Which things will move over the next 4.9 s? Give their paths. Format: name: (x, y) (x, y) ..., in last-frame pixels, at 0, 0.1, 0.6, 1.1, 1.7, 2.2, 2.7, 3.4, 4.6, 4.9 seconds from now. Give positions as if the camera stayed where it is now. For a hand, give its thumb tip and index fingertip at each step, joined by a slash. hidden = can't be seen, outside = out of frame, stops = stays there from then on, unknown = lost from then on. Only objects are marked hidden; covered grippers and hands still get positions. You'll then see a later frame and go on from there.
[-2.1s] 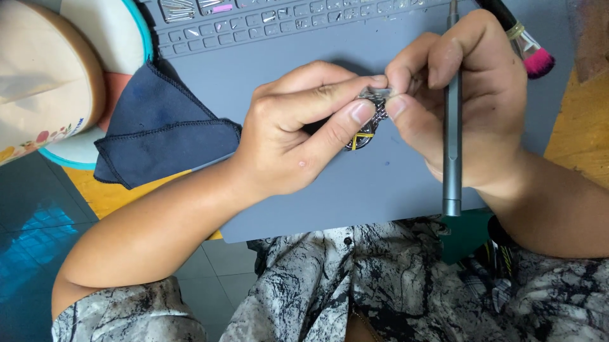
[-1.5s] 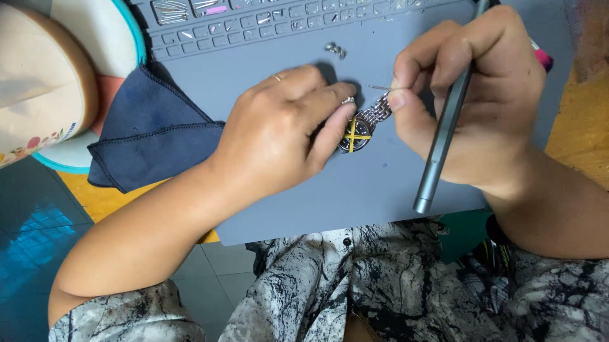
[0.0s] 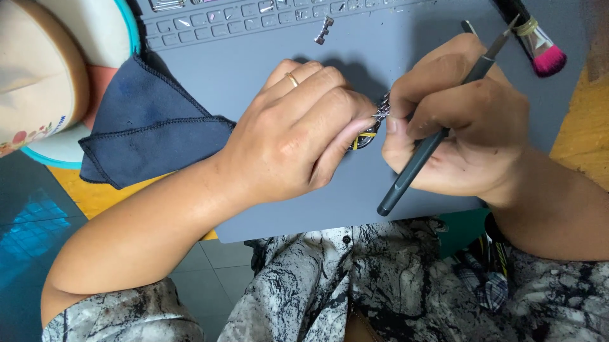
dark grey precision screwdriver: (444, 123) (444, 124) (440, 121) (443, 119) (417, 76) hidden hidden (410, 126) (590, 120) (486, 178)
watch case with yellow rubber band: (360, 135) (359, 135) (360, 135) (358, 134) (354, 135) (354, 135) (354, 135) (365, 131) (332, 106) (333, 104)
silver watch bracelet half: hidden hidden hidden hidden (341, 107) (345, 75) (320, 66) (276, 69) stops
silver watch bracelet half: (383, 105) (383, 105) (383, 105) (383, 105) (383, 105) (383, 105) (383, 105) (374, 120) (370, 85) (370, 77)
thin metal spring bar: (381, 116) (380, 116) (381, 115) (378, 106) (367, 58) hidden hidden hidden hidden hidden
left hand: (365, 113)/(360, 120) (365, 113)/(360, 121) (363, 113)/(358, 120) (364, 110)/(355, 116) (352, 114)/(324, 82) (340, 78)/(318, 85) (290, 81)/(299, 61) (347, 108)/(327, 106) (362, 117)/(360, 120) (363, 111)/(357, 114)
right hand: (395, 105)/(419, 134) (387, 107)/(417, 131) (407, 104)/(418, 133) (384, 105)/(419, 131) (388, 41)/(416, 62) unknown

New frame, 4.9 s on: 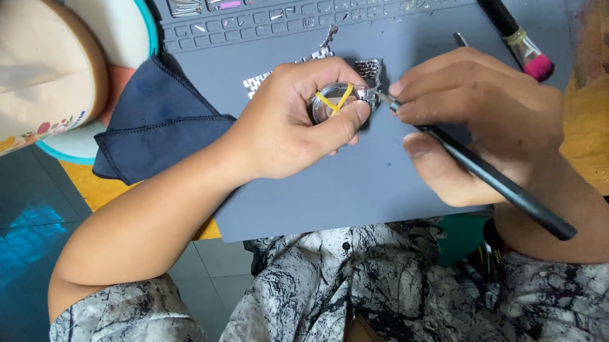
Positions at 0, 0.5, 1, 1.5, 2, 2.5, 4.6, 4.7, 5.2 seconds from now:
dark grey precision screwdriver: (476, 165) (448, 162) (437, 165) (433, 163) (482, 162) (427, 113) (473, 36) (466, 47) (406, 89)
watch case with yellow rubber band: (336, 105) (334, 107) (334, 107) (340, 106) (340, 104) (341, 104) hidden (320, 70) hidden
silver watch bracelet half: (371, 76) (364, 71) (363, 70) (371, 69) (375, 70) (374, 68) (383, 101) (383, 101) (382, 110)
left hand: (365, 108)/(359, 111) (362, 108)/(351, 110) (361, 107)/(348, 110) (361, 107)/(354, 100) (363, 107)/(359, 102) (369, 112)/(370, 102) (294, 77)/(287, 53) (318, 70)/(320, 48) (352, 142)/(344, 135)
right hand: (410, 133)/(407, 112) (386, 131)/(400, 121) (379, 129)/(394, 125) (375, 122)/(397, 131) (406, 113)/(414, 114) (387, 95)/(387, 91) outside (433, 10)/(444, 9) (394, 66)/(393, 83)

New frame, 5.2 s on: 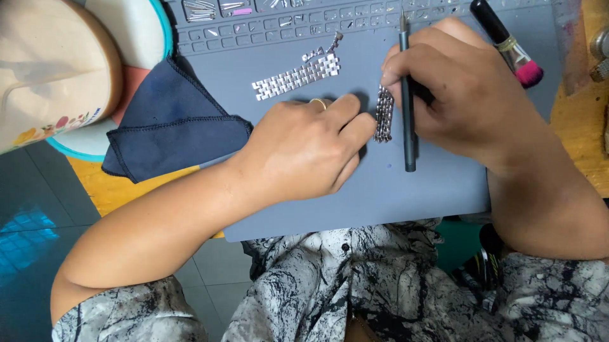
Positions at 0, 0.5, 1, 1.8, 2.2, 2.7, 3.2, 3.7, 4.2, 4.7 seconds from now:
dark grey precision screwdriver: (406, 90) (431, 78) (429, 64) (434, 47) (416, 78) (424, 64) (413, 76) (471, 58) (447, 96) (407, 121)
silver watch bracelet half: (384, 109) (382, 89) (390, 74) (391, 60) (380, 64) (379, 48) (379, 48) (388, 46) (375, 46) (367, 47)
left hand: (356, 140)/(348, 133) (371, 127)/(347, 119) (361, 136)/(368, 100) (349, 111)/(354, 74) (353, 76)/(335, 80) (341, 67)/(328, 63) (340, 70)/(329, 69) (342, 73)/(335, 57) (351, 91)/(349, 56) (346, 89)/(345, 57)
right hand: (396, 69)/(395, 84) (390, 66)/(416, 62) (445, 53)/(418, 53) (465, 32)/(435, 20) (417, 68)/(413, 64) (456, 63)/(427, 52) (427, 85)/(422, 54) (471, 38)/(493, 30) (429, 83)/(425, 61) (407, 101)/(411, 109)

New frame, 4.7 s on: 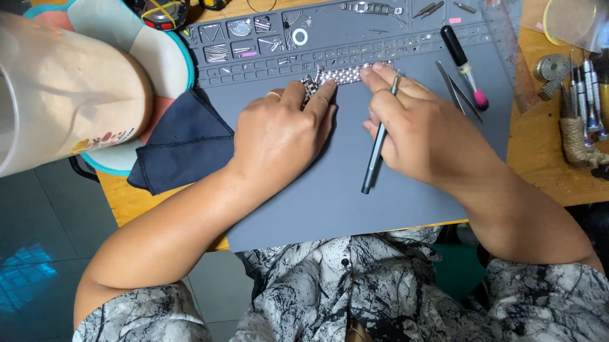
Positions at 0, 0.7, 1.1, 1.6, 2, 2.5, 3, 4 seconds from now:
dark grey precision screwdriver: (382, 131) (383, 124) (401, 109) (404, 103) (406, 105) (406, 105) (398, 115) (389, 128)
silver watch bracelet half: (308, 87) (308, 87) (308, 87) (304, 81) (301, 77) (307, 85) (314, 97) (356, 118)
silver watch bracelet half: (344, 75) (350, 74) (351, 74) (357, 72) stops
left hand: (331, 108)/(329, 83) (330, 107)/(328, 82) (352, 152)/(344, 147) (298, 93)/(298, 95) (295, 101)/(312, 79) (296, 95)/(311, 84) (343, 123)/(331, 107) (347, 116)/(347, 113)
right hand: (380, 116)/(383, 121) (377, 115)/(377, 90) (381, 96)/(402, 100) (380, 91)/(403, 97) (380, 92)/(399, 96) (376, 96)/(399, 94) (373, 111)/(376, 86) (368, 122)/(362, 118)

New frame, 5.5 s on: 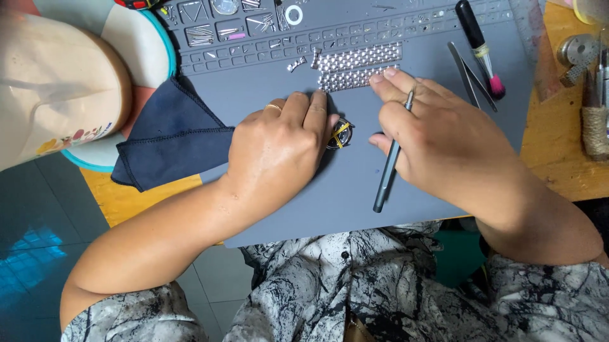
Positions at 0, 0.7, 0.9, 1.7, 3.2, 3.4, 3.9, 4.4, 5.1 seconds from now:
dark grey precision screwdriver: (394, 149) (408, 124) (397, 128) (393, 133) (374, 136) (424, 131) (435, 117) (411, 136) (462, 137)
watch case with yellow rubber band: (339, 133) (339, 133) (339, 133) (339, 133) (339, 133) (339, 130) (338, 105) (347, 105) (346, 94)
small silver end link: (296, 64) (297, 61) (299, 64) (311, 66) (304, 78) stops
left hand: (331, 114)/(316, 100) (286, 78)/(272, 85) (275, 81)/(273, 86) (309, 73)/(311, 41) (296, 95)/(290, 110) (338, 142)/(323, 113) (349, 116)/(346, 101) (335, 133)/(332, 91) (347, 111)/(350, 65)
right hand: (378, 139)/(396, 131) (381, 106)/(411, 109) (374, 111)/(400, 115) (366, 118)/(392, 121) (352, 136)/(383, 126) (373, 117)/(427, 124) (390, 104)/(393, 59) (365, 123)/(375, 98) (423, 113)/(407, 87)

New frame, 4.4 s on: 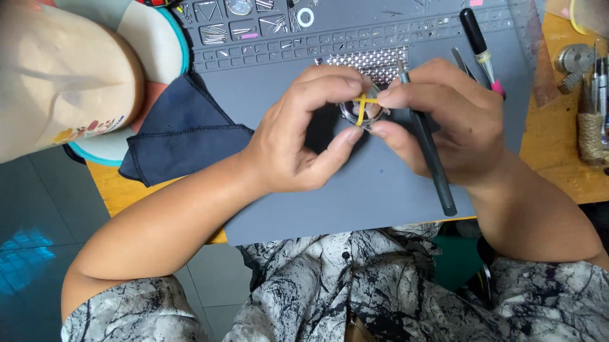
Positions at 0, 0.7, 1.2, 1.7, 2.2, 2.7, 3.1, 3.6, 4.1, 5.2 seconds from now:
dark grey precision screwdriver: (424, 135) (473, 135) (464, 138) (468, 127) (475, 120) (475, 117) (472, 110) (470, 116) (469, 110) (469, 121)
left hand: (353, 129)/(353, 89) (362, 111)/(367, 66) (356, 106)/(364, 55) (355, 110)/(367, 64) (360, 113)/(371, 68) (361, 118)/(373, 79) (362, 122)/(376, 82) (360, 121)/(374, 82) (360, 119)/(376, 89) (360, 115)/(379, 86)
right hand: (380, 122)/(390, 98) (438, 112)/(420, 89) (405, 126)/(398, 109) (418, 119)/(401, 105) (425, 109)/(405, 101) (433, 104)/(410, 104) (436, 99)/(411, 105) (431, 102)/(410, 105) (438, 97)/(408, 106) (434, 105)/(408, 109)

